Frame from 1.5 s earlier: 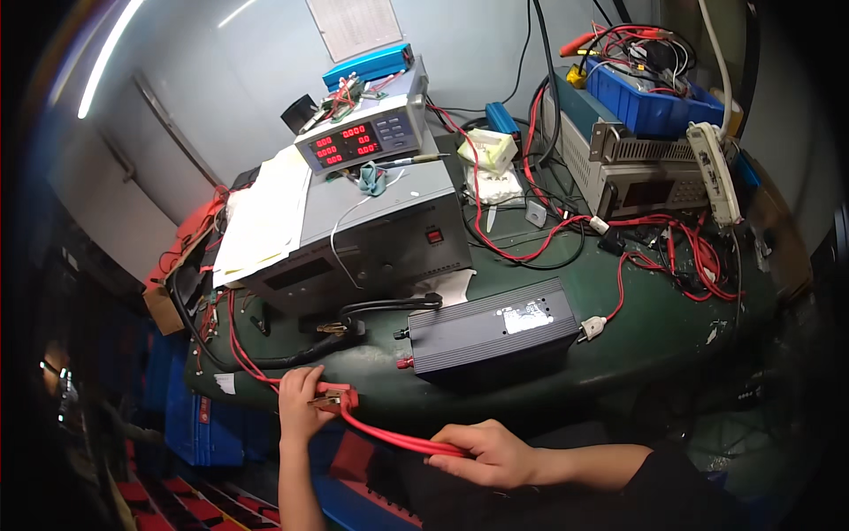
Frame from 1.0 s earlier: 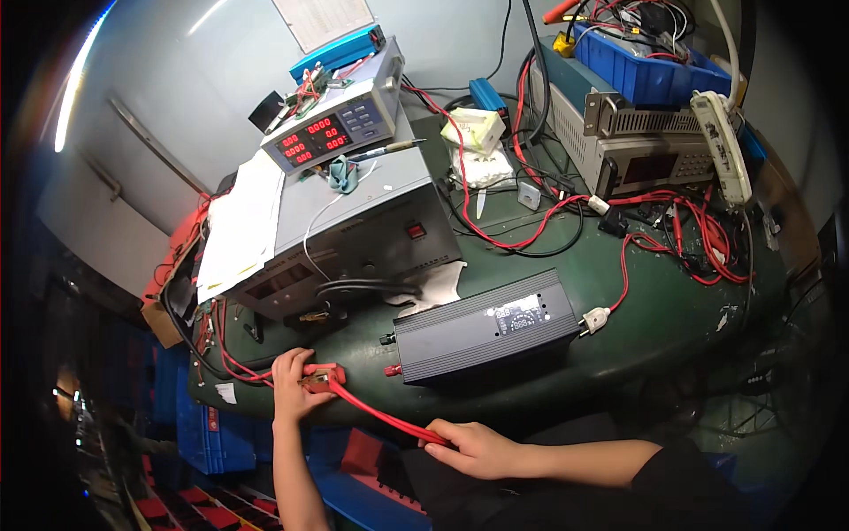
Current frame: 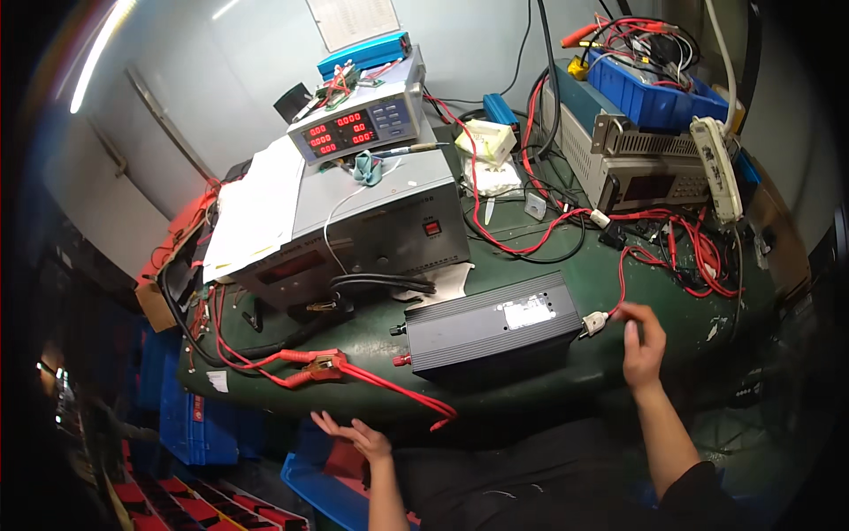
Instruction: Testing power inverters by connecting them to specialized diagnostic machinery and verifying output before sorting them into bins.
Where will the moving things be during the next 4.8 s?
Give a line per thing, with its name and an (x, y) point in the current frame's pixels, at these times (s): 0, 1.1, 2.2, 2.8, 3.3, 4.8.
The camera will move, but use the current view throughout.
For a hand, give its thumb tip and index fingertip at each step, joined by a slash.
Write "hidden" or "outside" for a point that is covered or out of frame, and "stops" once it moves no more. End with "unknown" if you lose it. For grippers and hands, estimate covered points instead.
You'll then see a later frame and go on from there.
left hand: (357, 414)/(327, 408) (409, 419)/(403, 402) (403, 422)/(399, 406) (403, 429)/(400, 415) (403, 429)/(398, 413) (407, 422)/(399, 406)
right hand: (626, 328)/(621, 310) (609, 308)/(612, 285) (440, 233)/(433, 164) stops

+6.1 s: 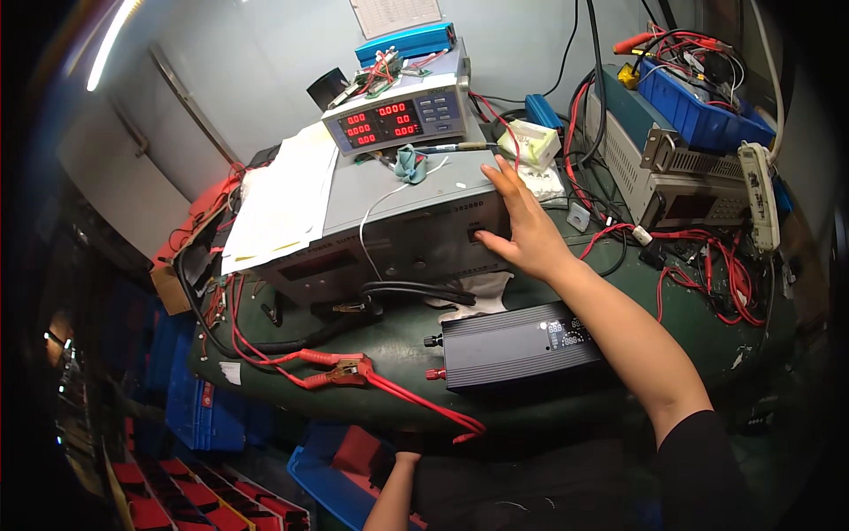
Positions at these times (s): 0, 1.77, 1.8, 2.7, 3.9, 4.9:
right hand: (478, 237)/(483, 167) (497, 221)/(502, 150) (495, 221)/(501, 150) (493, 224)/(498, 156) stops

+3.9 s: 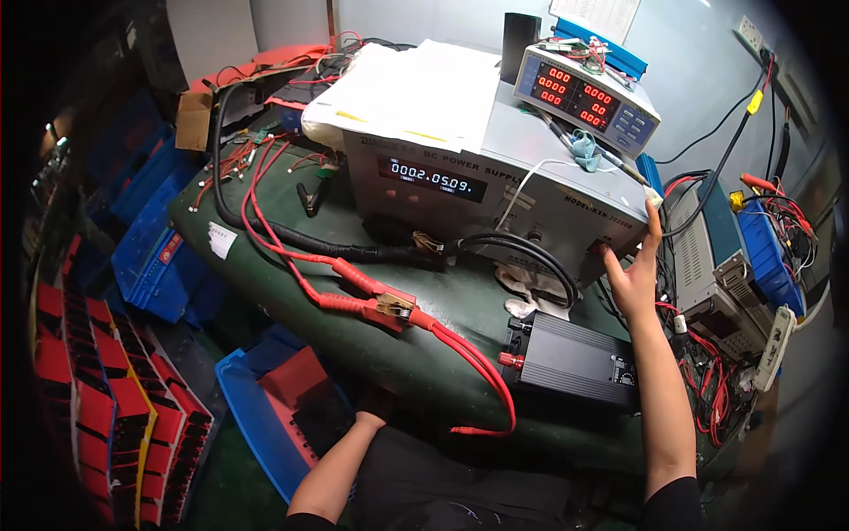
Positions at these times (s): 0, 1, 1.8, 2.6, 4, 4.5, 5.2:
left hand: (399, 391)/(401, 371) (396, 391)/(397, 371) (388, 391)/(390, 374) (323, 244)/(321, 225) (319, 207)/(312, 213) (323, 215)/(313, 227) (329, 219)/(322, 227)
right hand: (609, 249)/(651, 201) (609, 249)/(651, 201) (604, 249)/(646, 199) (598, 248)/(642, 202) (592, 249)/(638, 200) (592, 252)/(637, 204) (633, 134)/(657, 100)

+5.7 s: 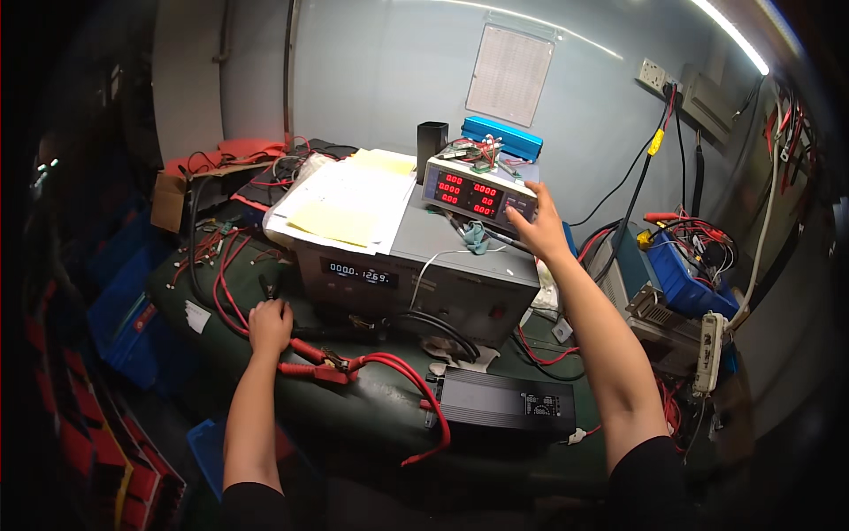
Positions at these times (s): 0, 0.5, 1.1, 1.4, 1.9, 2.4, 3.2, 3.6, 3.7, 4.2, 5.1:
black ribbed power inverter: (508, 405) (508, 405) (508, 405) (508, 405) (508, 405) (499, 402) (639, 445) outside outside hidden hidden
left hand: (286, 305)/(282, 310) (283, 305)/(278, 311) (280, 303)/(273, 310) (279, 304)/(272, 311) (274, 303)/(268, 309) (272, 296)/(265, 295) (240, 279)/(235, 284) (312, 466)/(316, 472) (383, 517)/(391, 520) (443, 503)/(442, 500) outside/(533, 513)
right hand: (513, 211)/(532, 184) (597, 327)/(588, 320) (585, 355)/(574, 361) (583, 356)/(573, 362) (575, 359)/(565, 351) (486, 435)/(472, 371) (624, 479)/(637, 462) outside/(599, 525) outside/(578, 527) outside/(504, 518) outside/(540, 509)

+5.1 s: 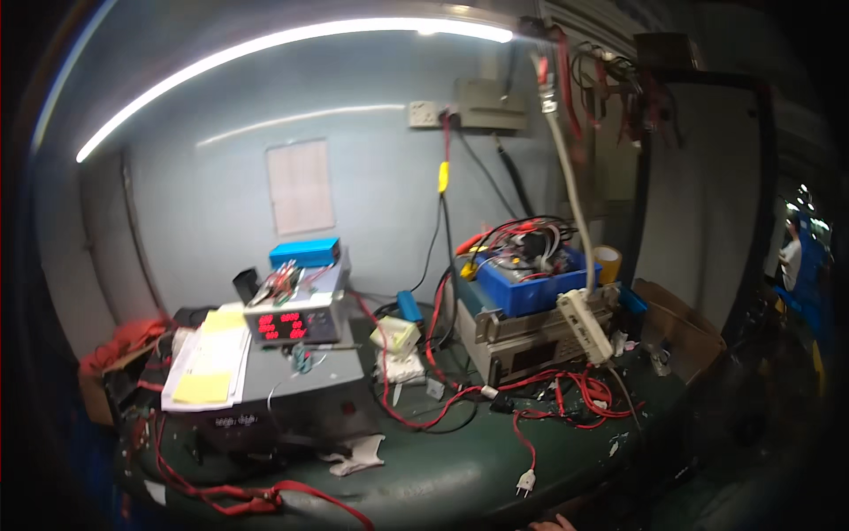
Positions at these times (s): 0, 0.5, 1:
left hand: outside outside/(518, 529) outside
right hand: outside (556, 526)/(546, 519) outside

